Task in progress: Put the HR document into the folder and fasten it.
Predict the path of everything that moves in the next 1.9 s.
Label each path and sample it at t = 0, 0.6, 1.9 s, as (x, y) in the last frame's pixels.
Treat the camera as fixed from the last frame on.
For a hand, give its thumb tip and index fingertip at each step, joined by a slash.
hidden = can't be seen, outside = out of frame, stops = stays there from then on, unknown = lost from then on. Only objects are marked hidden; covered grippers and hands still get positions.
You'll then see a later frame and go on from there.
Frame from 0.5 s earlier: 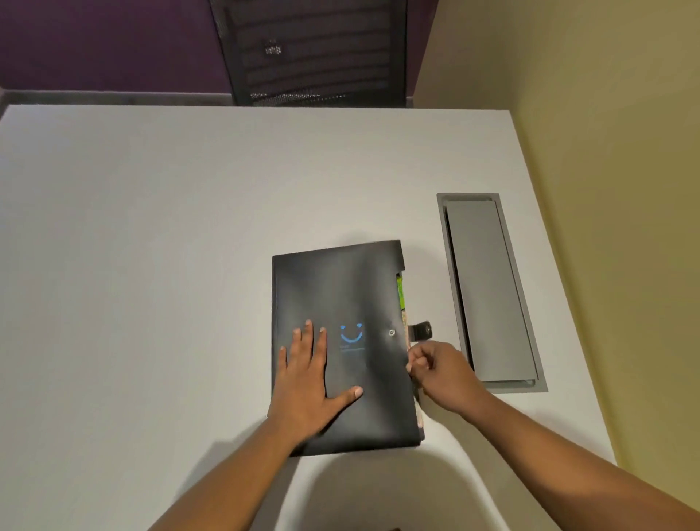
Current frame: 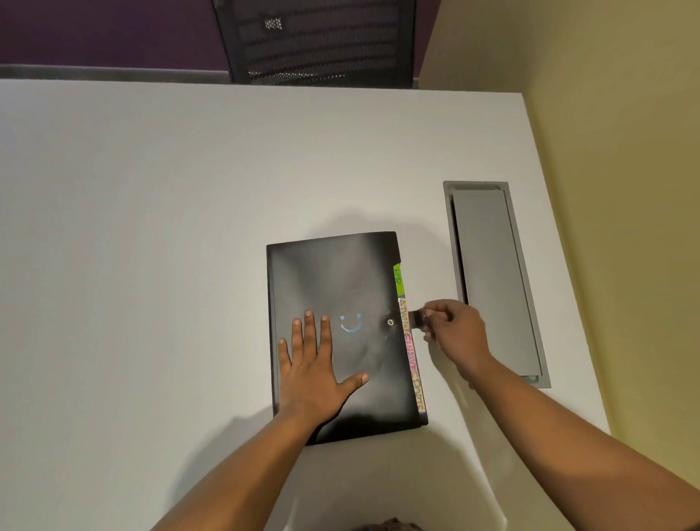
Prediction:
right hand: (434, 313)/(424, 313) (392, 318)/(416, 323) (382, 315)/(415, 311)

